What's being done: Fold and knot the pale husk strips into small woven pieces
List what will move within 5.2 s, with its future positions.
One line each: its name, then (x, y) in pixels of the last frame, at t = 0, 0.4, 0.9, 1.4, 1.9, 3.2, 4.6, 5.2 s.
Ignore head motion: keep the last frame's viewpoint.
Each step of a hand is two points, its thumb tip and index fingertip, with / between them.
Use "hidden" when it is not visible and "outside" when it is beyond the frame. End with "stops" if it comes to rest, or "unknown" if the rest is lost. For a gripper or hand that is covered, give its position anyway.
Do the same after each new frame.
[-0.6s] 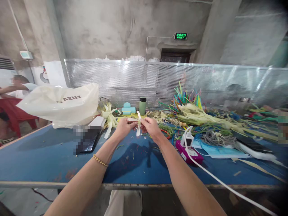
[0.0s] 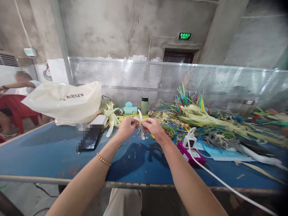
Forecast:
left hand: (138, 124)/(138, 129) (137, 125)/(141, 126) (140, 123)/(139, 128) (145, 126)/(146, 125) (145, 123)/(145, 126) (143, 127)/(142, 129) (140, 120)/(140, 119) (139, 119)/(137, 120)
right hand: (142, 124)/(143, 126) (141, 123)/(144, 126) (142, 120)/(142, 125) (143, 118)/(142, 122) (144, 116)/(149, 122) (151, 113)/(151, 113) (139, 123)/(141, 128) (139, 124)/(141, 129)

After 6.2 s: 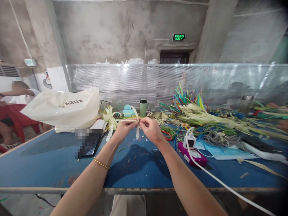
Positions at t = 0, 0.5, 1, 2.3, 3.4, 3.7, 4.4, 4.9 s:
pale knotted husk strip piece: (138, 122) (136, 121) (136, 121) (141, 128) (140, 122) (137, 122) (139, 124) (140, 124)
left hand: (140, 123)/(140, 121) (138, 122)/(138, 124) (136, 121)/(137, 123) (143, 128)/(142, 130) (140, 125)/(140, 123) (139, 126)/(138, 125) (138, 126)/(137, 124) (141, 127)/(143, 126)
right hand: (140, 123)/(140, 126) (139, 122)/(139, 125) (138, 124)/(140, 127) (141, 120)/(144, 125) (142, 120)/(142, 118) (138, 125)/(137, 123) (141, 126)/(141, 124) (142, 124)/(142, 123)

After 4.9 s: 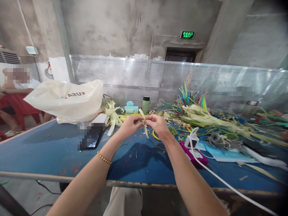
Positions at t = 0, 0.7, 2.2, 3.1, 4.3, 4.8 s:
pale knotted husk strip piece: (144, 121) (142, 117) (139, 116) (145, 122) stops
left hand: (145, 124)/(147, 123) (144, 120)/(143, 123) (143, 119)/(141, 121) (148, 127)/(145, 132) (148, 126)/(145, 128) (147, 127)/(146, 127)
right hand: (145, 121)/(146, 120) (148, 118)/(145, 116) (141, 120)/(140, 124) (145, 119)/(144, 122) (150, 115)/(149, 119) (145, 121)/(145, 124)

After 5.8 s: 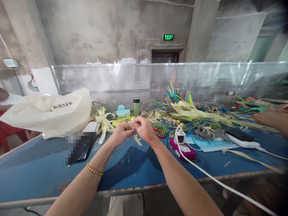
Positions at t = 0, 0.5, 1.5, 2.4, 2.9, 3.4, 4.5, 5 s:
pale knotted husk strip piece: (134, 128) (128, 123) (130, 125) (130, 123) (129, 124) (132, 125) (128, 123) (129, 123)
left hand: (137, 131)/(133, 135) (129, 122)/(130, 123) (131, 124)/(131, 127) (131, 124)/(130, 128) (131, 124)/(132, 126) (134, 127)/(135, 128) (129, 122)/(130, 122) (130, 123)/(129, 123)
right hand: (133, 123)/(134, 126) (138, 116)/(138, 122) (133, 125)/(133, 127) (133, 124)/(134, 127) (135, 121)/(137, 127) (131, 123)/(135, 125) stops

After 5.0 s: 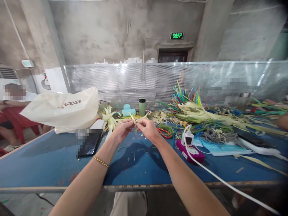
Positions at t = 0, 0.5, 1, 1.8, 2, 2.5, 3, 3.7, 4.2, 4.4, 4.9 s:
pale knotted husk strip piece: (135, 122) (134, 122) (134, 122) (137, 119) (137, 121) (137, 125) (135, 138) (137, 141) (139, 137) (135, 132) (135, 137)
left hand: (136, 122)/(136, 122) (136, 123)/(133, 123) (135, 122)/(134, 121) (125, 111)/(137, 118) (137, 125)/(138, 118) (138, 127)/(135, 123) (136, 142)/(134, 140) (142, 144)/(140, 149) (142, 138)/(140, 142) (137, 136)/(138, 137) (140, 140)/(139, 143)
right hand: (137, 124)/(139, 127) (136, 125)/(138, 129) (136, 124)/(138, 128) (140, 120)/(141, 124) (140, 121)/(141, 124) (140, 125)/(141, 129) (136, 141)/(138, 141) (138, 140)/(140, 140) (142, 135)/(143, 136) (145, 128)/(144, 134) (136, 134)/(139, 138)

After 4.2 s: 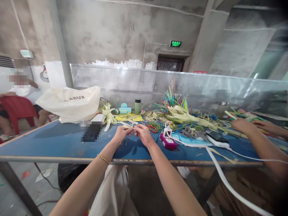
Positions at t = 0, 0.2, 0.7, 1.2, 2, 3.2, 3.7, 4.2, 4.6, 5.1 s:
pale knotted husk strip piece: (132, 128) (129, 124) (129, 128) (130, 130) (131, 133) (128, 130) (127, 130) (126, 127) stops
left hand: (134, 129)/(133, 131) (130, 126)/(131, 128) (132, 130)/(132, 133) (130, 132)/(130, 132) (130, 136)/(129, 137) (130, 131)/(131, 131) (129, 128)/(129, 130) (128, 127)/(126, 126) stops
right hand: (134, 126)/(135, 128) (137, 121)/(136, 126) (130, 125)/(132, 129) (139, 120)/(137, 124) (133, 126)/(132, 126) (130, 129)/(128, 129) (131, 130)/(126, 129) (133, 128)/(131, 130) (130, 129)/(130, 133) (129, 130)/(127, 132)

